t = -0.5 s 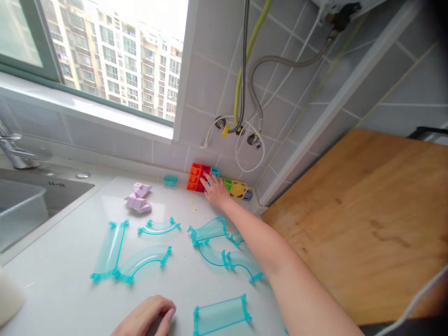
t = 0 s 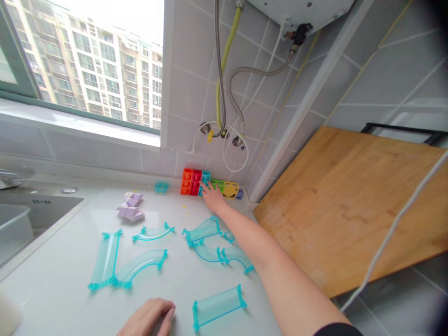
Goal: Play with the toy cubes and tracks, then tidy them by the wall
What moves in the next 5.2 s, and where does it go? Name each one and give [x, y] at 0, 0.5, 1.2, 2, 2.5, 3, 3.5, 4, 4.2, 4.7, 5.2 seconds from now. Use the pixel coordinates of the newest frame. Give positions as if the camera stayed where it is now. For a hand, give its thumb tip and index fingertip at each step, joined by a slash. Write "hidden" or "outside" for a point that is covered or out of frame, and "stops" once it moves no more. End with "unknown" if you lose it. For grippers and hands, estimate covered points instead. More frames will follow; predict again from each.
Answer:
straight teal track: [106, 259] [106, 259] [106, 259] [106, 259] [114, 238] [143, 237] [170, 236] [196, 236] [183, 248] [181, 258] [183, 257]
straight teal track: [219, 306] [219, 306] [219, 306] [219, 306] [219, 306] [212, 316] [215, 289] [220, 228] [209, 244] [196, 254] [197, 257]
right hand: [208, 197]/[201, 195] [254, 257]/[252, 240] [250, 280]/[240, 276] [250, 278]/[240, 276] [251, 280]/[240, 277] [221, 324]/[221, 289] [237, 297]/[233, 278] [225, 229]/[220, 223] [210, 252]/[208, 241] [199, 256]/[199, 251] [196, 264]/[198, 255]

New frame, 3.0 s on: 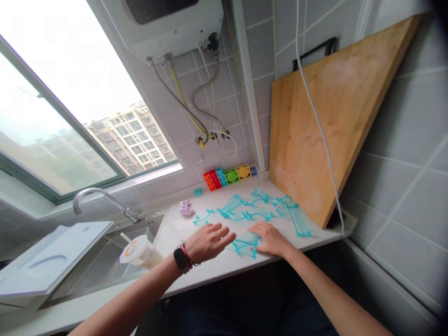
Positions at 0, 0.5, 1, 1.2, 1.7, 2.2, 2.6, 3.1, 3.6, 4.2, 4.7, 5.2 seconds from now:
straight teal track: [192, 217] [204, 212] [217, 206] [213, 214] [215, 220] [216, 219] [216, 219] [216, 217] [216, 224] [210, 221] [218, 221] [224, 190]
straight teal track: [246, 245] [240, 230] [228, 196] [224, 207] [222, 215] [223, 217] [223, 218] [221, 217] [221, 218] [212, 218] [221, 217] [227, 188]
left hand: [225, 241]/[232, 238] [224, 227]/[225, 224] [220, 204]/[225, 207] [218, 214]/[222, 215] [218, 219]/[223, 218] [221, 219]/[224, 217] [219, 219]/[224, 219] [215, 216]/[224, 217] [214, 218]/[225, 217] [208, 217]/[219, 215] [226, 225]/[229, 218] [229, 230]/[231, 221]
right hand: [253, 248]/[248, 231] [254, 230]/[252, 223] [230, 195]/[229, 194] [226, 211]/[226, 207] [222, 216]/[227, 216] [223, 220]/[227, 218] [221, 225]/[228, 220] [221, 223]/[226, 218] [228, 211]/[230, 218] [234, 204]/[238, 214] [222, 224]/[225, 220] [234, 186]/[237, 185]

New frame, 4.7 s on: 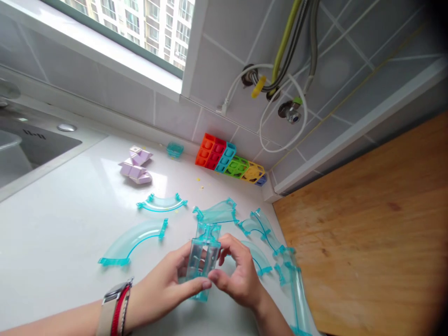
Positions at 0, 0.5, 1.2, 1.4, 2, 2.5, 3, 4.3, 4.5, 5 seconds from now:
straight teal track: [199, 260] [254, 210] [252, 187] [249, 184] [247, 183] [248, 184] stops
straight teal track: [211, 257] [263, 210] [256, 188] [253, 185] stops
wavy teal track: [285, 266] [285, 266] [285, 266] [285, 266] [285, 266] [285, 266] [285, 266] [287, 215] [300, 217] [301, 216]
curved teal track: [268, 231] [268, 231] [268, 231] [268, 231] [268, 231] [268, 231] [268, 231] [268, 231] [258, 229] [258, 236]
left hand: [211, 279]/[217, 253] [208, 285]/[216, 257] [204, 287]/[208, 294] [204, 287]/[207, 293] [202, 291]/[206, 298] [201, 290]/[207, 296] [206, 286]/[207, 294] [209, 283]/[206, 288] [210, 281]/[207, 287] [210, 280]/[211, 279]
right hand: [208, 278]/[213, 260] [266, 209]/[261, 202] [256, 190]/[255, 183] [252, 184]/[252, 180] [254, 187]/[255, 178] [256, 188]/[256, 184] [270, 184]/[269, 185] [297, 218]/[288, 198] [309, 221]/[299, 198] [310, 223]/[298, 196]

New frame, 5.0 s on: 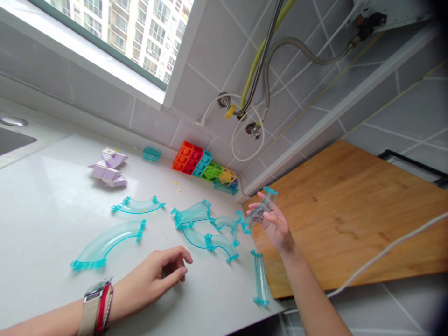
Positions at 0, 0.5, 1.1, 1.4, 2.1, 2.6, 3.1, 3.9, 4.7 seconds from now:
wavy teal track: [260, 209] [257, 209] [227, 222] [258, 217] [228, 278] [224, 282] [222, 286] [226, 279] [205, 228]
curved teal track: [230, 231] [221, 240] [186, 254] [184, 266] [178, 272] stops
wavy teal track: [194, 210] [194, 210] [194, 210] [194, 210] [194, 210] [194, 210] [199, 203] [201, 213] [185, 233]
left hand: [190, 267]/[190, 269] [190, 263]/[192, 258] [186, 257]/[187, 234] [178, 274]/[195, 250] [187, 278]/[196, 259] [182, 230]/[185, 224] [199, 207]/[198, 199] [219, 217]/[208, 212] [197, 218]/[184, 232]
right hand: [265, 213]/[259, 195] [263, 216]/[251, 194] [232, 234]/[221, 206] [265, 215]/[253, 197] [243, 265]/[233, 252] [240, 271]/[227, 263] [239, 271]/[227, 252] [244, 266]/[229, 257] [215, 223]/[207, 210]

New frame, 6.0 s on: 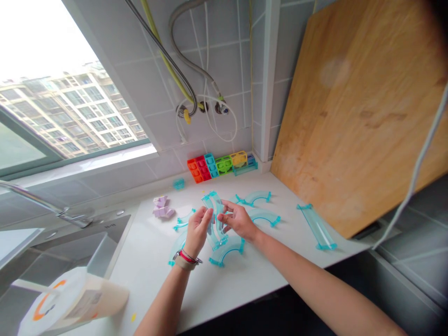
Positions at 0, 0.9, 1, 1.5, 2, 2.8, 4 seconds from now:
wavy teal track: [220, 217] [222, 220] [223, 219] [215, 209] [218, 172] [221, 176] [220, 177]
wavy teal track: [212, 221] [215, 220] [215, 219] [213, 213] [217, 175] [220, 179] [219, 179]
left hand: [211, 210]/[207, 224] [214, 214]/[215, 227] [213, 214]/[214, 228] [206, 211]/[211, 215] [221, 220]/[228, 226] [227, 223]/[232, 231] [224, 221]/[228, 229]
right hand: [218, 217]/[215, 202] [218, 217]/[219, 201] [218, 217]/[219, 201] [216, 211]/[216, 202] [222, 175]/[218, 171] [230, 176]/[228, 170] [244, 176]/[244, 176]

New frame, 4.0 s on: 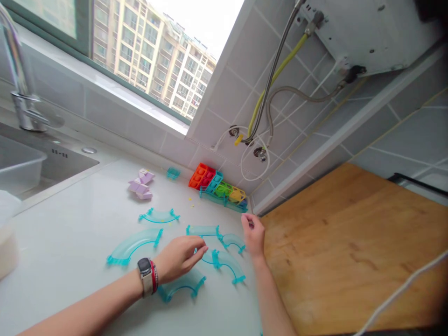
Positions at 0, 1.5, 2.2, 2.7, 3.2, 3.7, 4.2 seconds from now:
curved teal track: [182, 285] [182, 285] [182, 285] [182, 285] [179, 284] [203, 261] [221, 260]
curved teal track: [134, 244] [136, 240] [173, 245] [178, 256] [176, 245] [156, 265] [199, 281]
left hand: [207, 251]/[202, 261] [143, 252]/[145, 234] [185, 249]/[181, 235] [191, 253]/[192, 246] [184, 242]/[182, 231] [166, 270]/[152, 249] [207, 286]/[191, 267]
right hand: [244, 219]/[241, 218] [235, 247]/[227, 248] [240, 246]/[231, 247] [233, 253]/[225, 254] [185, 296]/[182, 271] [208, 275]/[203, 252] [229, 274]/[219, 252]

